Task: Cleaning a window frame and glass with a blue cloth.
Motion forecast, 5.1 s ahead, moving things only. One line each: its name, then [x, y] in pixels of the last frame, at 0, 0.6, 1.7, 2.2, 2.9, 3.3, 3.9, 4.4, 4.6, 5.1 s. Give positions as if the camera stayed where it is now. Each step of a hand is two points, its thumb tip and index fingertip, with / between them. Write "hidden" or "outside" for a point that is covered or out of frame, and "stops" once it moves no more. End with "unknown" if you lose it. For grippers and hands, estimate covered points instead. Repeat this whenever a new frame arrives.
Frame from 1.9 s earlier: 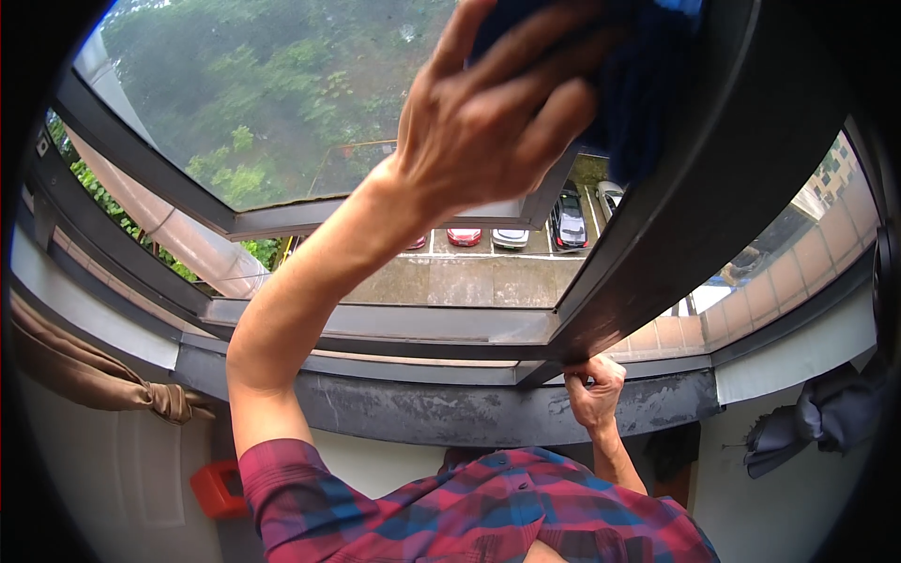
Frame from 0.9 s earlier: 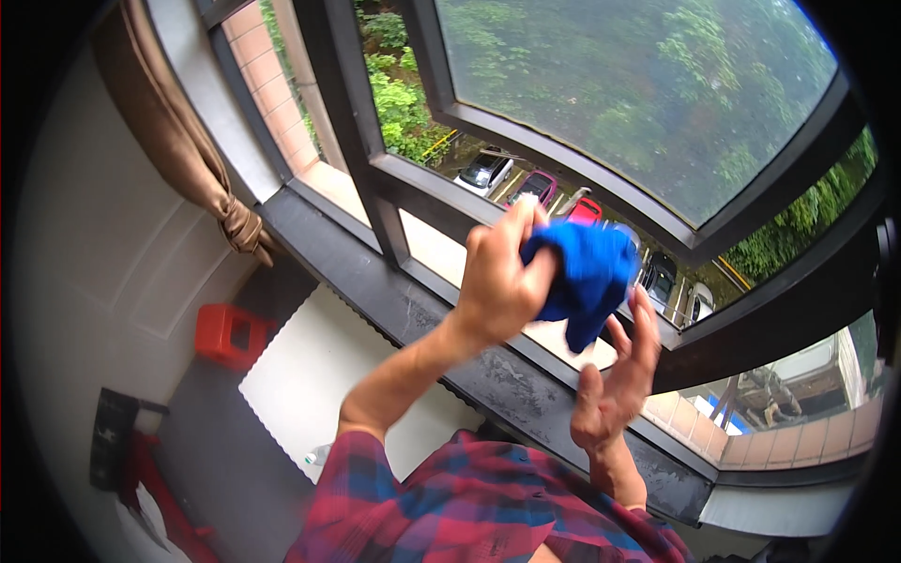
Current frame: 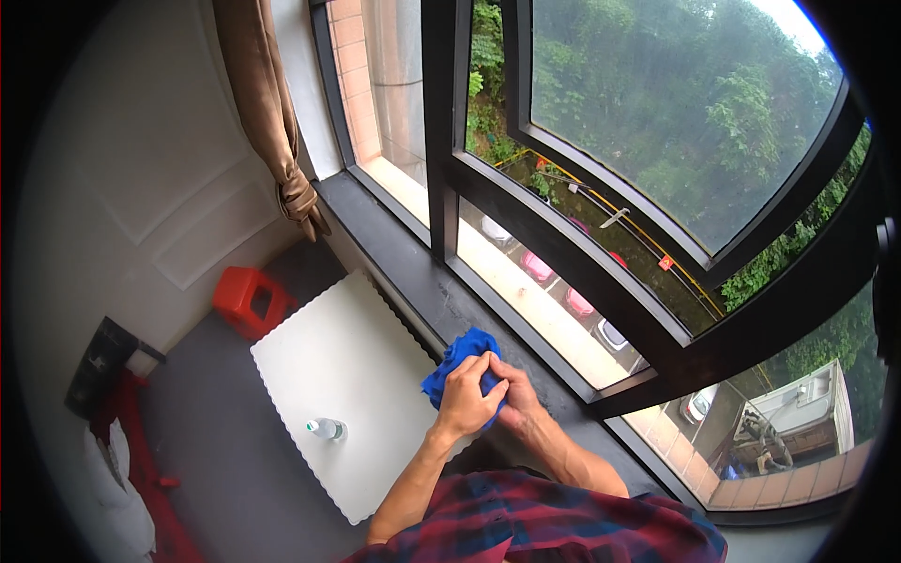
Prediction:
blue cleaning cloth: [465, 366] outside [531, 14] outside outside outside outside [516, 104] [523, 37] [531, 125]
left hand: [494, 379]/[489, 357] [363, 425]/[352, 412] [380, 423]/[371, 417] [366, 439]/[355, 433] [356, 448]/[345, 442] [357, 430]/[346, 427] [352, 443]/[342, 439] [373, 436]/[362, 433] [372, 447]/[362, 444] [374, 441]/[365, 437]
right hand: [494, 355]/[476, 357] outside [532, 44]/[514, 29] [520, 22]/[506, 11] outside outside outside [522, 114]/[511, 106] [521, 60]/[515, 54] [536, 132]/[522, 128]

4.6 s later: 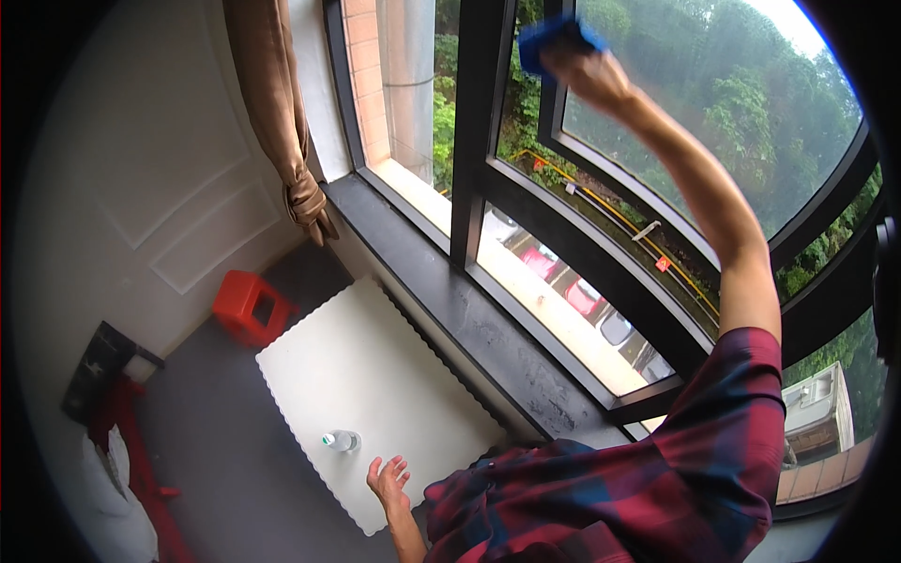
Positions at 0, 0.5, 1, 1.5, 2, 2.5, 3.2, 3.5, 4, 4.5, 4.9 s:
blue cleaning cloth: [556, 44] [558, 133] [522, 84] [494, 60] outside outside [509, 67] [498, 89] [496, 167] [499, 156] [506, 142]
left hand: [390, 460]/[377, 457] [392, 454]/[380, 450] [364, 476]/[351, 470] [365, 461]/[349, 455] [357, 443]/[341, 438] [369, 438]/[350, 434] [388, 438]/[368, 430] [387, 465]/[370, 461] [405, 440]/[389, 435] [379, 471]/[365, 466] [385, 458]/[369, 452]
right hand: [554, 68]/[547, 60] [563, 141]/[548, 136] [533, 70]/[529, 62] [473, 81]/[493, 50] outside outside [519, 66]/[526, 60] [490, 50]/[500, 47] [482, 150]/[486, 140] [496, 124]/[503, 116] [485, 112]/[498, 108]

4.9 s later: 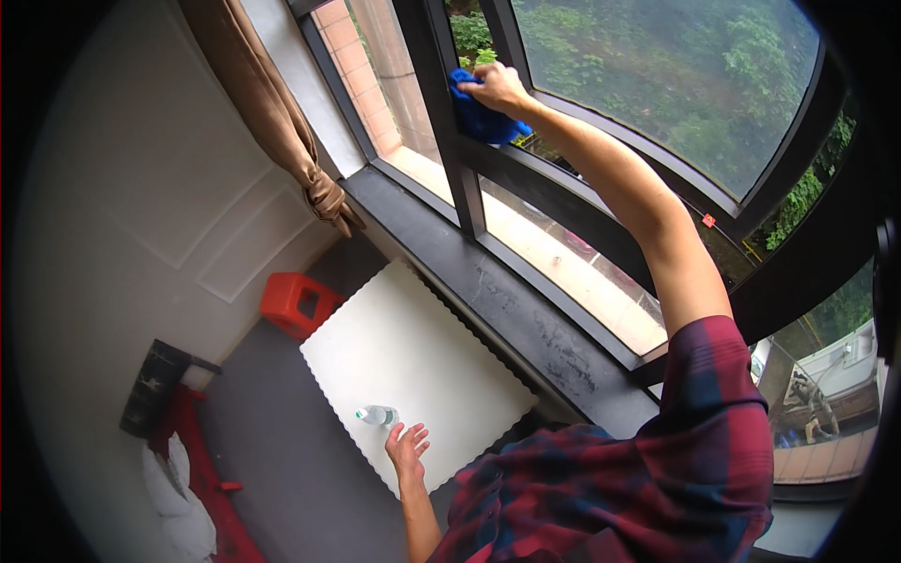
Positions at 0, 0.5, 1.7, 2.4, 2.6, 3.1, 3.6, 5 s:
blue cleaning cloth: [483, 113] [494, 141] [486, 145] [506, 147] [509, 149] [499, 140] [615, 195] [655, 244]
left hand: [412, 429]/[400, 425] [434, 405]/[422, 400] [438, 388]/[428, 387] [431, 411]/[421, 410] [435, 405]/[426, 405] [428, 416]/[418, 414] [456, 398]/[450, 390] [658, 273]/[647, 227]
right hand: [454, 89]/[469, 82] [471, 128]/[479, 125] [470, 121]/[483, 121] [464, 136]/[472, 137] [466, 134]/[486, 132] [467, 117]/[477, 108] [605, 208]/[610, 205] [672, 350]/[685, 327]

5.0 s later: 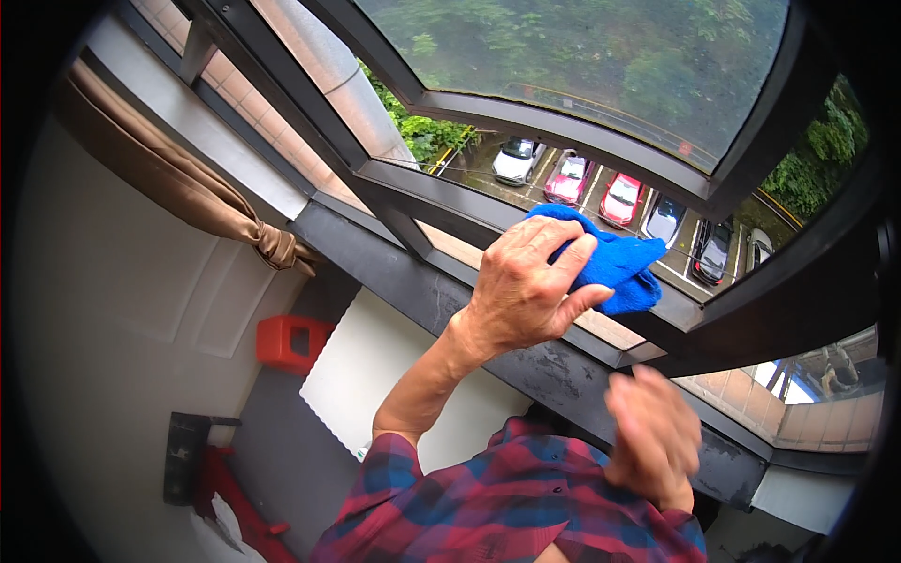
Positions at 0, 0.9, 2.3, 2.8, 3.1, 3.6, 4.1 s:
blue cleaning cloth: [602, 263] [680, 291] [678, 284] [678, 279] [648, 269] [395, 159] [661, 271]
left hand: [609, 301]/[589, 240] [661, 355]/[685, 321] [681, 371]/[690, 331] [680, 365]/[690, 321] [642, 337]/[643, 296] [401, 163]/[394, 162] [689, 331]/[673, 314]
right hand: [629, 404]/[639, 388] [720, 376]/[779, 369] [714, 371]/[786, 389] [712, 371]/[782, 387] [724, 363]/[791, 380] [718, 352]/[782, 360] [724, 348]/[781, 358]

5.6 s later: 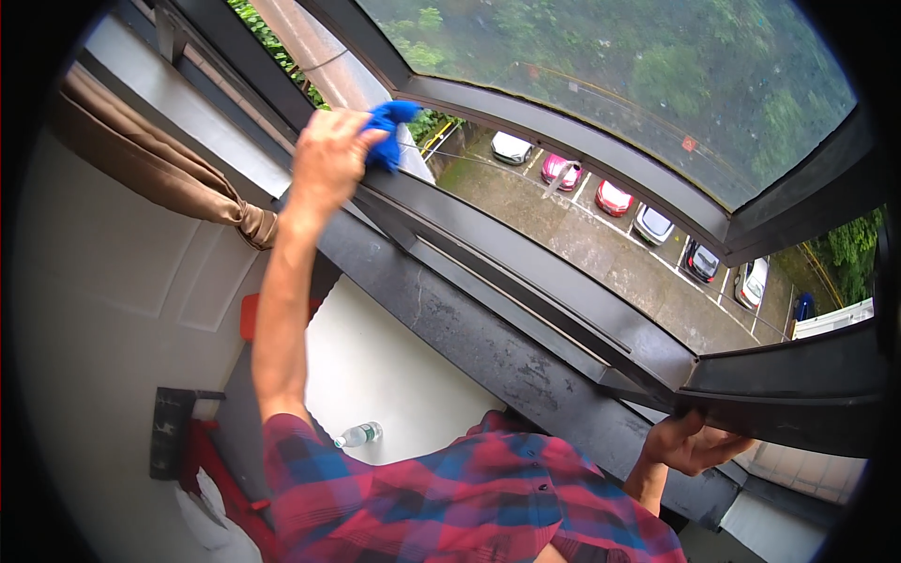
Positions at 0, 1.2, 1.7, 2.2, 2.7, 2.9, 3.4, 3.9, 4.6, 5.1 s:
blue cleaning cloth: [386, 132] [427, 174] [354, 135] [402, 162] [618, 302] [456, 178] [576, 268] [813, 330] [798, 340] hidden
left hand: [399, 133]/[387, 119] [454, 166]/[426, 172] [305, 98]/[341, 100] [414, 168]/[397, 174] [631, 356]/[607, 309] [445, 191]/[424, 193] [619, 287]/[599, 290] [853, 294]/[842, 267] [839, 349]/[812, 259] unknown
right hand: [708, 410]/[761, 438] [694, 400]/[750, 417] [703, 393]/[755, 409] [700, 389]/[753, 407] [702, 397]/[755, 414] [699, 390]/[754, 411] [699, 399]/[746, 400] [692, 389]/[743, 399] [688, 385]/[737, 394] [689, 384]/[738, 393]

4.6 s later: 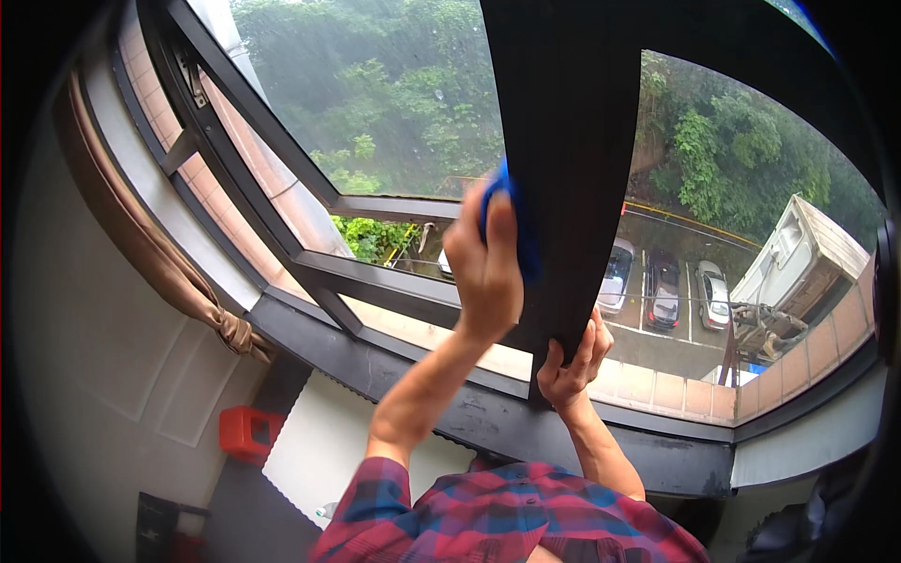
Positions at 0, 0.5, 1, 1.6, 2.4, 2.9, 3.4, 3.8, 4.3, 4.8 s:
blue cleaning cloth: [507, 218] [517, 116] [525, 140] [533, 294] [555, 127] [545, 268] [522, 286] [507, 298] [356, 269] [408, 275]
left hand: [500, 194]/[510, 183] [481, 82]/[504, 114] [511, 123]/[495, 84] [563, 326]/[545, 278] [589, 176]/[545, 100] [565, 306]/[559, 280] unknown
right hand: [561, 340]/[592, 318] [561, 339]/[594, 318] [560, 340]/[595, 320] [580, 346]/[631, 328] [660, 375]/[730, 365] [662, 390]/[725, 379] [577, 355]/[611, 325] [581, 353]/[618, 327] [581, 361]/[606, 336] [577, 366]/[606, 341]

